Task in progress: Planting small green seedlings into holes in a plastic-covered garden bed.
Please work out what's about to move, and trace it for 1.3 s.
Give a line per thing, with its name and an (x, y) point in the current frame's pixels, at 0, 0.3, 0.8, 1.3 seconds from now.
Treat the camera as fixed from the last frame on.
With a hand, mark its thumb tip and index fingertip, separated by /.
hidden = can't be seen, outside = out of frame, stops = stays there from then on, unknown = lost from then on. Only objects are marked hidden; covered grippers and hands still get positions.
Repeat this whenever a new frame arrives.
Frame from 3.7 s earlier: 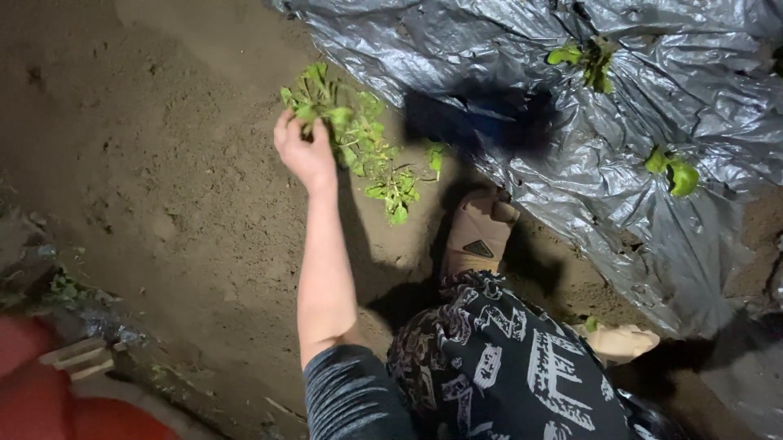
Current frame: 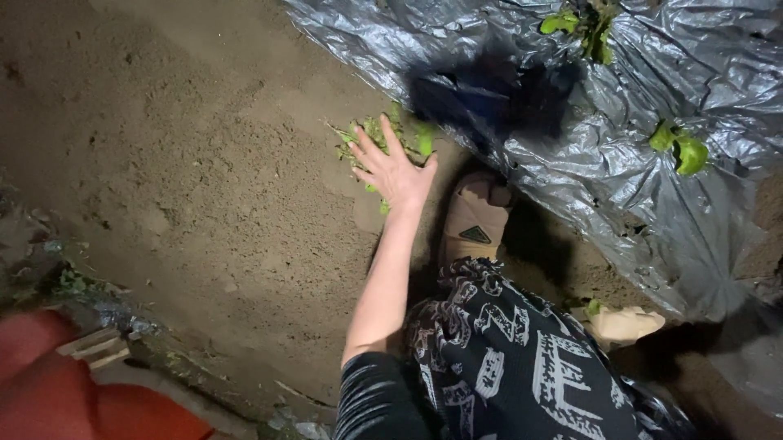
bunch of green seedlings: (384, 149) (385, 143) (354, 158) (420, 148)
left hand: (432, 157)/(380, 118) (406, 169)/(368, 125) (347, 155)/(334, 126) (417, 144)/(391, 72)

